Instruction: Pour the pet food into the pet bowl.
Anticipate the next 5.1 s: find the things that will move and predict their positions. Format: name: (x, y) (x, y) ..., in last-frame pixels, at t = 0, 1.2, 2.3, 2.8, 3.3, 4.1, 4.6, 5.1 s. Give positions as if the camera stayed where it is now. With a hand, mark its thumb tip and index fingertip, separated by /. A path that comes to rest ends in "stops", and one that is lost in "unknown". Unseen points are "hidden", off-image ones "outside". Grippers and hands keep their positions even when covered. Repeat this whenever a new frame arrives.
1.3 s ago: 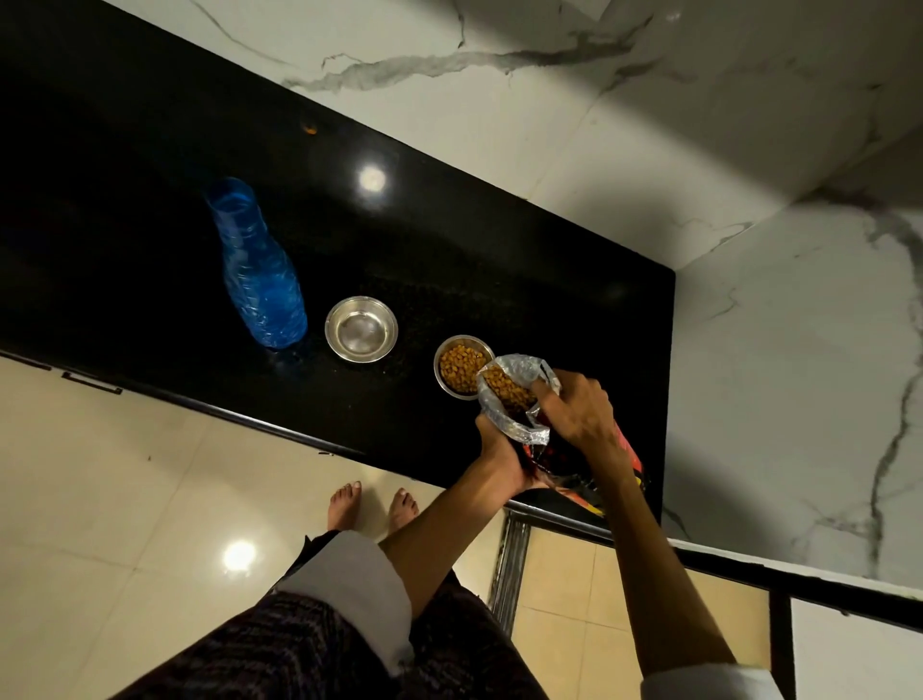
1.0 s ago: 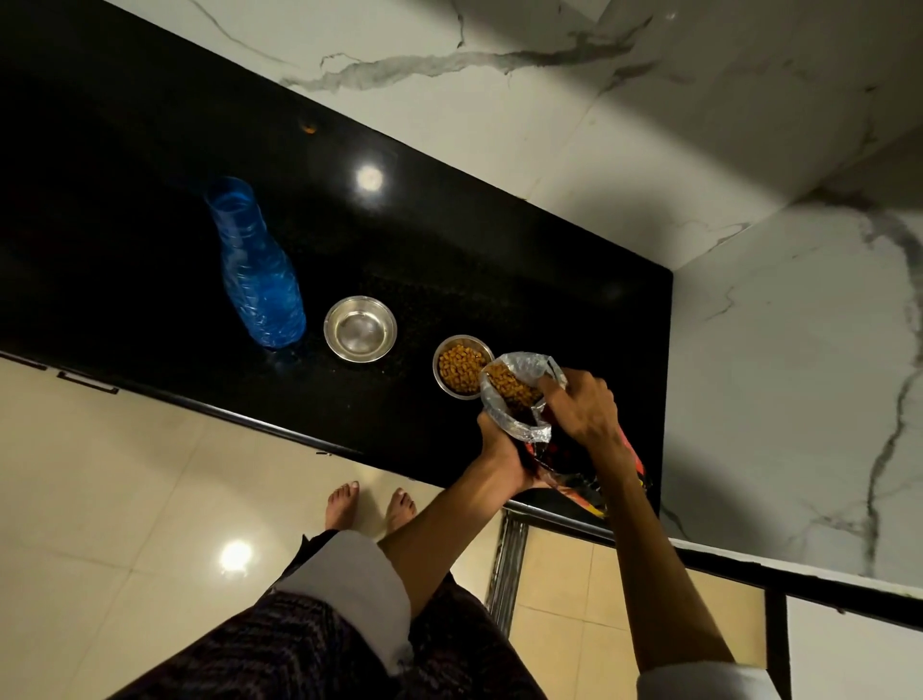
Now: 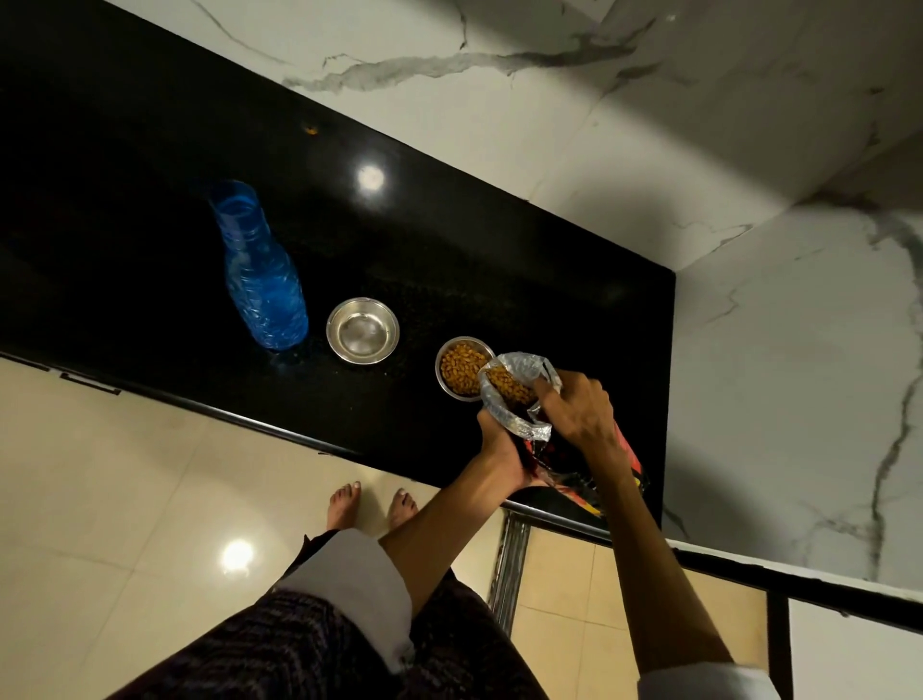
red foil-lined pet food bag: (555, 432) (553, 433) (553, 436) (553, 435) (554, 437) (550, 436) (551, 432) (564, 408)
left hand: (489, 384)/(558, 402) (491, 385)/(560, 406) (490, 389)/(553, 411) (490, 388)/(555, 409) (490, 390)/(555, 412) (502, 390)/(555, 405) (508, 390)/(549, 404) (537, 358)/(559, 366)
right hand: (537, 371)/(543, 378) (536, 372)/(547, 378) (538, 375)/(546, 379) (538, 372)/(545, 379) (539, 376)/(548, 381) (553, 379)/(555, 381) (573, 380)/(567, 368) (614, 371)/(600, 357)

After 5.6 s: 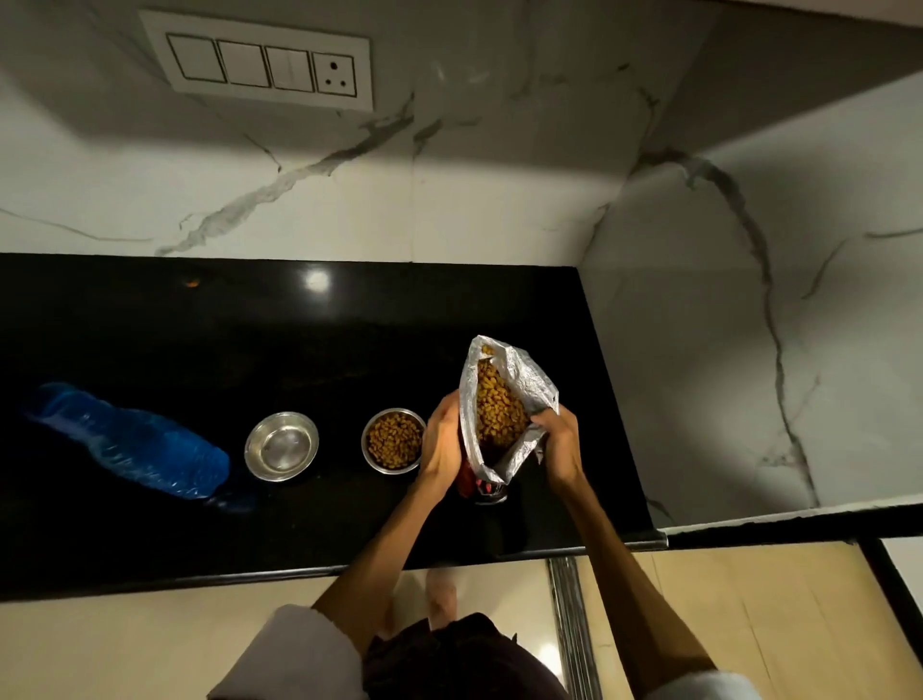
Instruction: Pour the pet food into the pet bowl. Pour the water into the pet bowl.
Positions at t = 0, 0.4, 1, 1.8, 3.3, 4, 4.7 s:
blue plastic water bottle: (140, 445) (140, 445) (140, 445) (140, 445) (144, 435) (163, 412) (261, 435)
left hand: (466, 389)/(480, 389) (471, 381)/(488, 385) (465, 386)/(480, 386) (390, 370)/(403, 369) (135, 491)/(131, 464) (177, 482)/(167, 442) (277, 513)/(290, 487)
right hand: (535, 419)/(518, 400) (545, 406)/(525, 396) (566, 391)/(566, 365) (458, 360)/(460, 328) (95, 480)/(148, 409) (111, 445)/(173, 383) (221, 476)/(271, 406)

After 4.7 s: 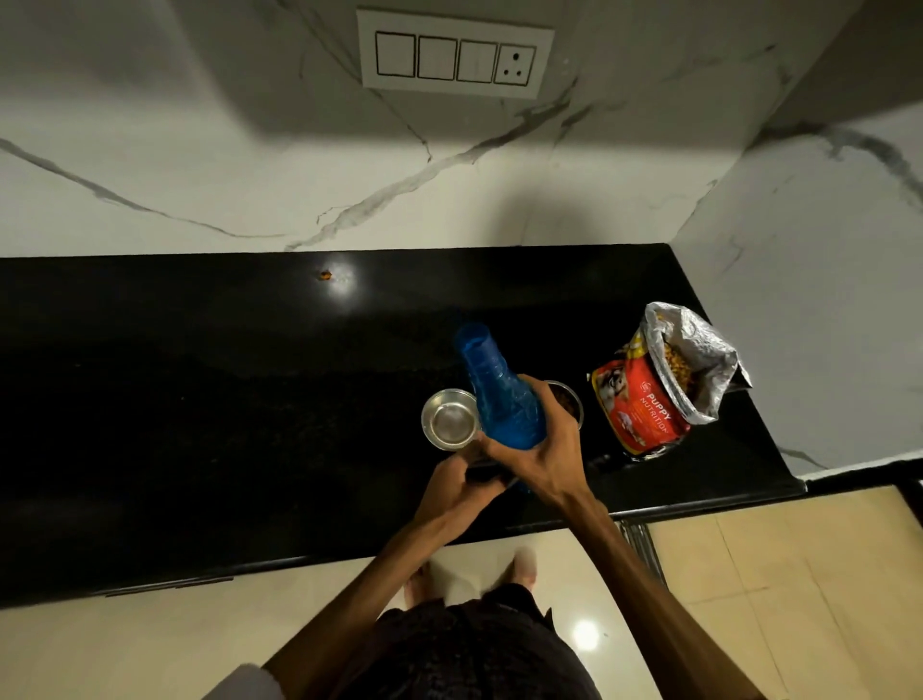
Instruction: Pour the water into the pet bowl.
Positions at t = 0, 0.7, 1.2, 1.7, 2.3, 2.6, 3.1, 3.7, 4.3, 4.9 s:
blue plastic water bottle: (506, 400) (534, 436) (547, 448) (548, 459) (554, 462) stops
left hand: (513, 472)/(510, 450) (409, 462)/(383, 424) (409, 472)/(378, 430) stops
right hand: (479, 438)/(514, 373) (516, 466)/(539, 411) (523, 475)/(545, 420) (522, 483)/(542, 424) stops

